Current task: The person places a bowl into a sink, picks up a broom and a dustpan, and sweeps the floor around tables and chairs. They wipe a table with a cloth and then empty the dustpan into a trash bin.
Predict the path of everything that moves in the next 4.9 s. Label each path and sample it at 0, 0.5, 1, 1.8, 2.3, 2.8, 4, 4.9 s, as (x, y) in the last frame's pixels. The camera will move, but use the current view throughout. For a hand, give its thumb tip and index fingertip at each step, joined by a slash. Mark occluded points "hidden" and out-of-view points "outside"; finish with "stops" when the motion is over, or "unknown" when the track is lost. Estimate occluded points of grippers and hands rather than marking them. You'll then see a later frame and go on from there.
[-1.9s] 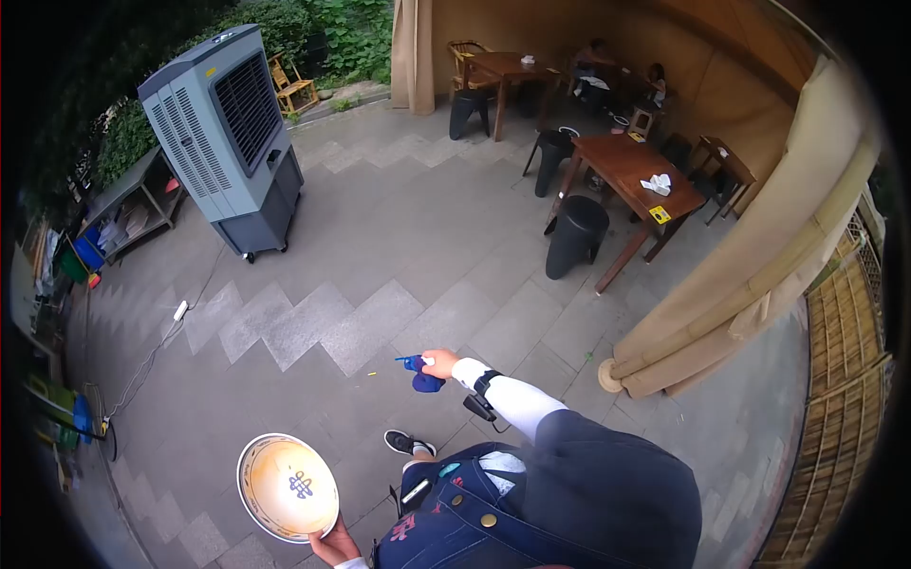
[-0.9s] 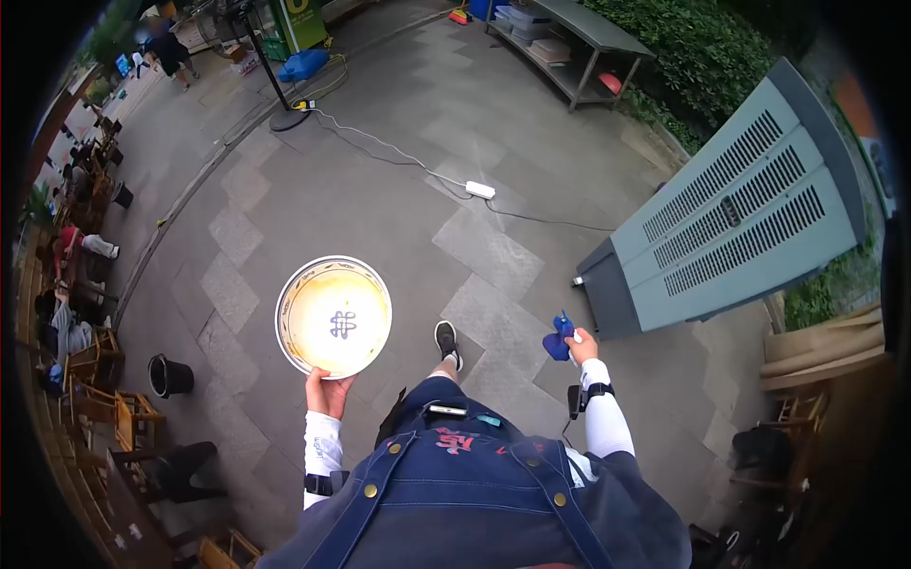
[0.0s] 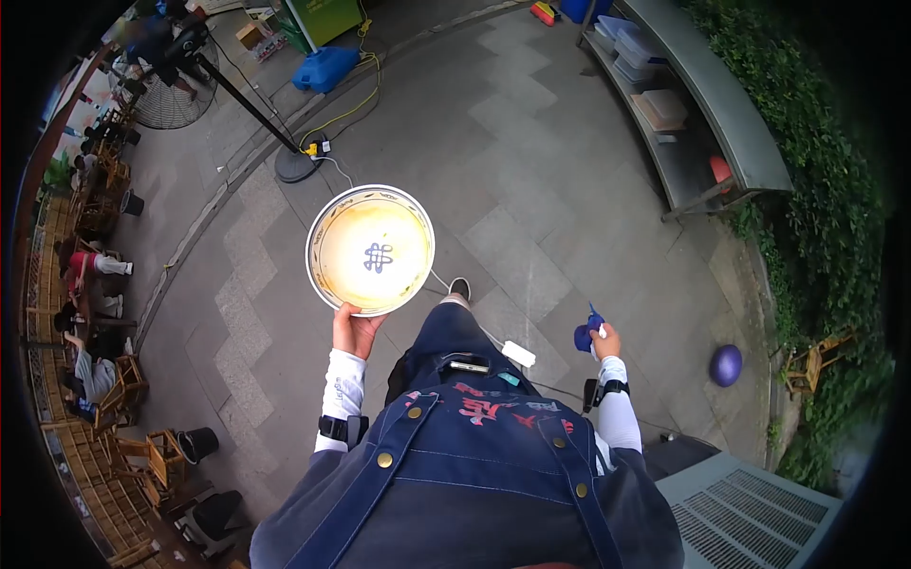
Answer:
patterned ceramic bowl: (370, 250) (433, 25) outside outside outside outside outside outside
dark blue cloth: (587, 334) (568, 115) (539, 11) outside outside outside outside outside
crumpled white tissue: (602, 333) (590, 163) (564, 57) outside outside outside outside outside
left hand: (359, 308)/(366, 283) (424, 32)/(429, 33) outside outside outside outside outside outside
right hand: (592, 332)/(602, 326) (576, 218)/(582, 222) (542, 8)/(547, 10) outside outside outside outside outside

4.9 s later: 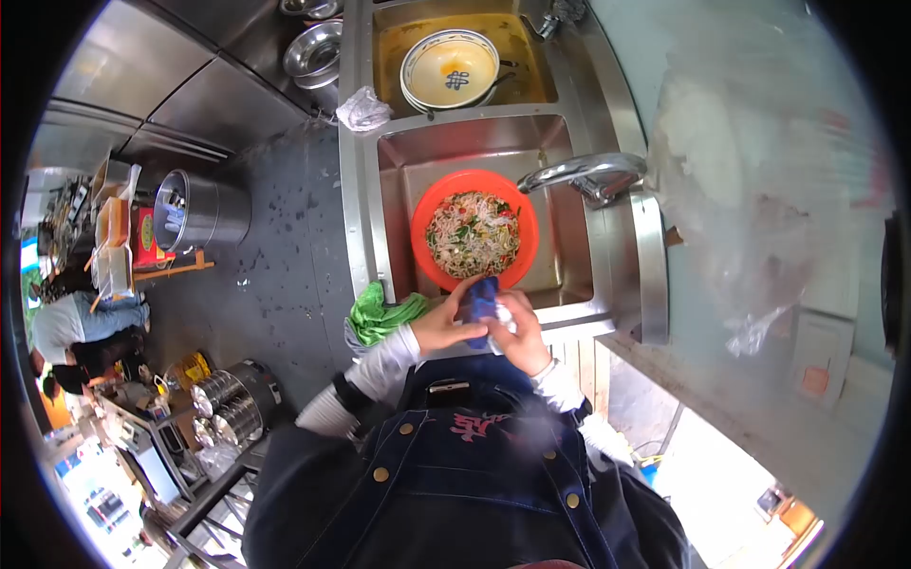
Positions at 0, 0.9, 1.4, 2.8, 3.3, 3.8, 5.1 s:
dark blue cloth: (480, 306) (291, 400) (334, 413) (257, 361) (226, 319) (252, 292) (235, 299)
crumpled white tissue: (501, 324) (384, 209) (415, 173) (373, 218) (373, 218) (371, 212) hidden
left hand: (484, 327)/(484, 285) (285, 401)/(286, 390) (329, 414)/(331, 410) (256, 367)/(255, 351) (221, 319)/(229, 314) (244, 289)/(256, 292) (224, 279)/(250, 292)
right hand: (489, 321)/(495, 303) (271, 287)/(274, 272) (356, 203)/(349, 196) (259, 340)/(257, 328) (287, 260)/(293, 254) (359, 224)/(367, 214) (227, 300)/(244, 285)

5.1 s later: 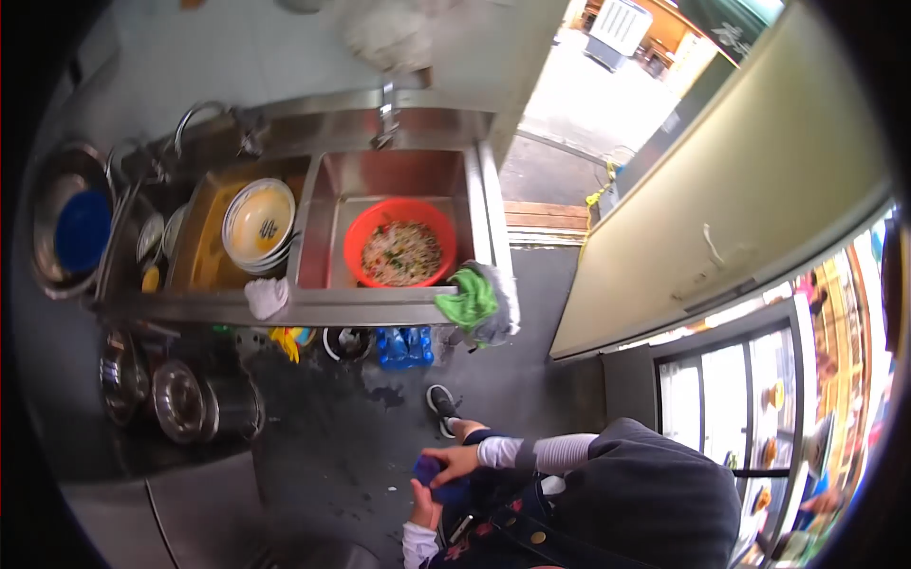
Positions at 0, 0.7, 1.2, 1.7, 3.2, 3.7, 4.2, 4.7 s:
dark blue cloth: (437, 477) (582, 274) (625, 198) hidden (507, 24) (503, 37) (518, 40) hidden
orange-handled broom with red and yellow head: hidden (481, 51) (481, 51) (481, 51) (470, 48) (493, 53) (513, 59) (555, 82)
blue long-handled dustpan: hidden (460, 92) (460, 92) (460, 92) (460, 92) (460, 92) (462, 97) (518, 84)
left hand: (410, 481)/(430, 461) (554, 324)/(547, 323) (577, 159)/(572, 159) (564, 90)/(561, 90) (469, 14)/(463, 16) (485, 29)/(484, 29) (454, 57)/(452, 58) (507, 47)/(506, 44)
right hand: (438, 486)/(421, 465) (583, 272)/(589, 268) (625, 194)/(624, 196) (625, 181)/(626, 184) (503, 21)/(501, 23) (503, 36)/(499, 38) (519, 40)/(517, 43) (544, 60)/(545, 62)

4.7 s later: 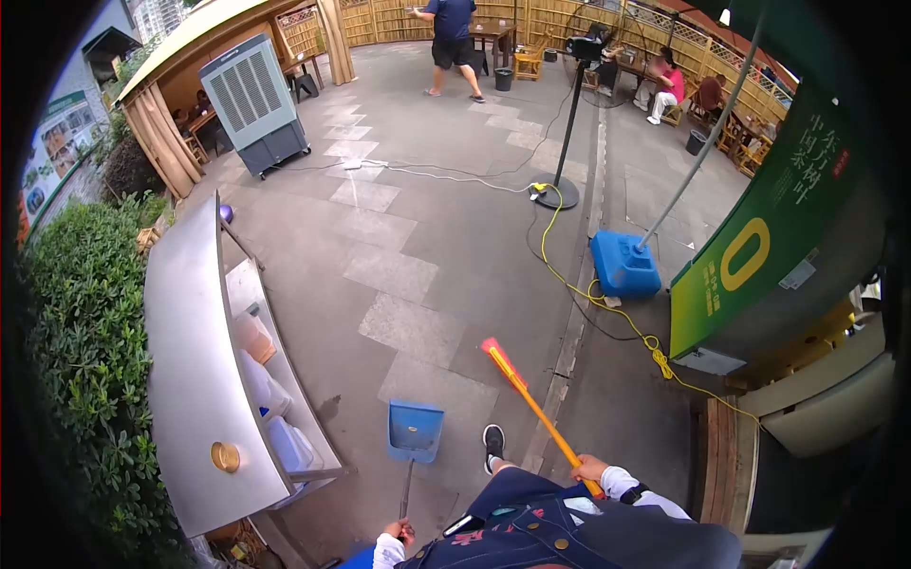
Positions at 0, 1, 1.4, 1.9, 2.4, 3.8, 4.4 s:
orange-handled broom with red and yellow head: (538, 410) (499, 163) (464, 94) (460, 75) (440, 57) (357, 59) (349, 53)
blue long-handled dustpan: (414, 432) (406, 163) (396, 134) (406, 111) (391, 94) (362, 115) (354, 103)
left hand: (405, 521)/(401, 527) (399, 152)/(401, 152) (396, 114)/(393, 116) (399, 86)/(399, 87) (394, 68)/(394, 67) (358, 84)/(357, 84) (349, 74)/(348, 73)
right hand: (567, 477)/(569, 471) (522, 217)/(527, 220) (483, 124)/(485, 125) (469, 95)/(473, 97) (454, 71)/(457, 72) (374, 59)/(374, 61) (370, 45)/(370, 47)

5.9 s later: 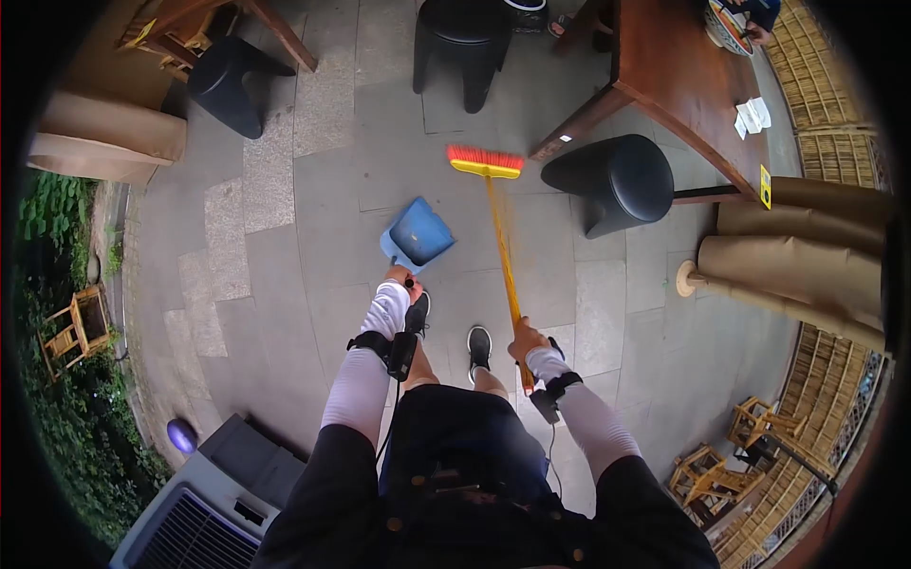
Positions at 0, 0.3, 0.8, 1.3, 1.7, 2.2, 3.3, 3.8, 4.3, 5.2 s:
dark blue cloth: hidden hidden hidden hidden (401, 76) hidden outside outside outside hidden
orange-handled broom with red and yellow head: (503, 249) (470, 282) (431, 273) (367, 162) (348, 17) (317, 9) outside outside outside outside
blue long-handled dustpan: (417, 236) (410, 223) (390, 218) (335, 149) (303, 67) (305, 36) outside outside outside outside
left hand: (406, 273)/(403, 275) (410, 263)/(406, 265) (404, 254)/(400, 257) (317, 208)/(310, 214) (288, 97)/(286, 99) (295, 54)/(290, 54) outside outside outside outside
right hand: (518, 346)/(527, 331) (516, 431)/(523, 412) (466, 396)/(473, 381) (437, 318)/(441, 299) (388, 62)/(397, 56) (347, 17)/(352, 22) outside outside outside outside

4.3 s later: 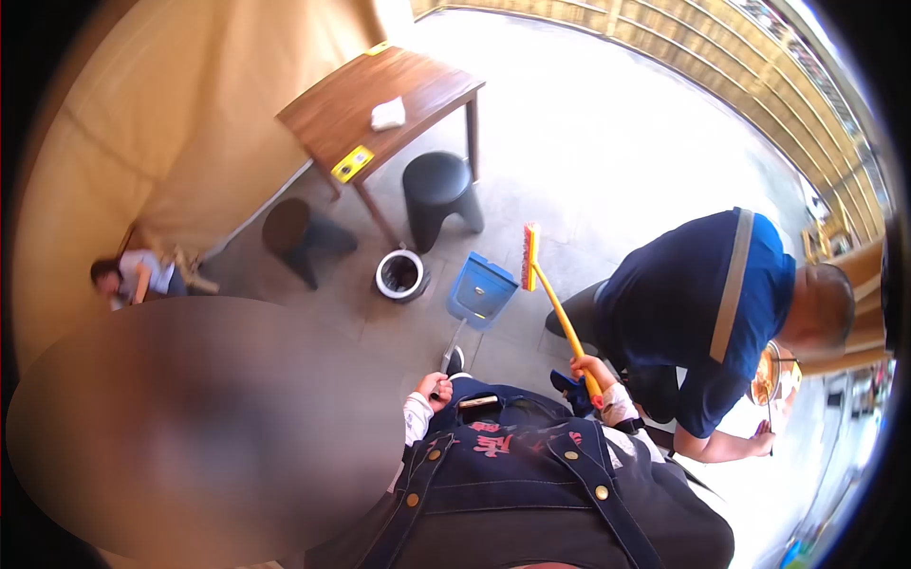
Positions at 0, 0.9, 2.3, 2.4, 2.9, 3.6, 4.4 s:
dark blue cloth: (572, 390) hidden (762, 182) (764, 187) hidden hidden (818, 208)
orange-handled broom with red and yellow head: (559, 313) (649, 141) (775, 195) (775, 200) (780, 186) (804, 189) (825, 216)
blue long-handled dustpan: (481, 292) (581, 103) (760, 176) (756, 187) (765, 189) (793, 163) (810, 185)
left hand: (447, 373)/(440, 379) (531, 114)/(527, 112) (749, 167)/(750, 167) (747, 179)/(747, 178) (758, 178)/(758, 177) (780, 149)/(780, 147) (804, 175)/(804, 173)
right hand: (573, 366)/(574, 365) (637, 161)/(639, 163) (766, 186)/(767, 191) (768, 191)/(769, 197) (787, 175)/(786, 178) (797, 179)/(798, 182) (820, 210)/(820, 214)

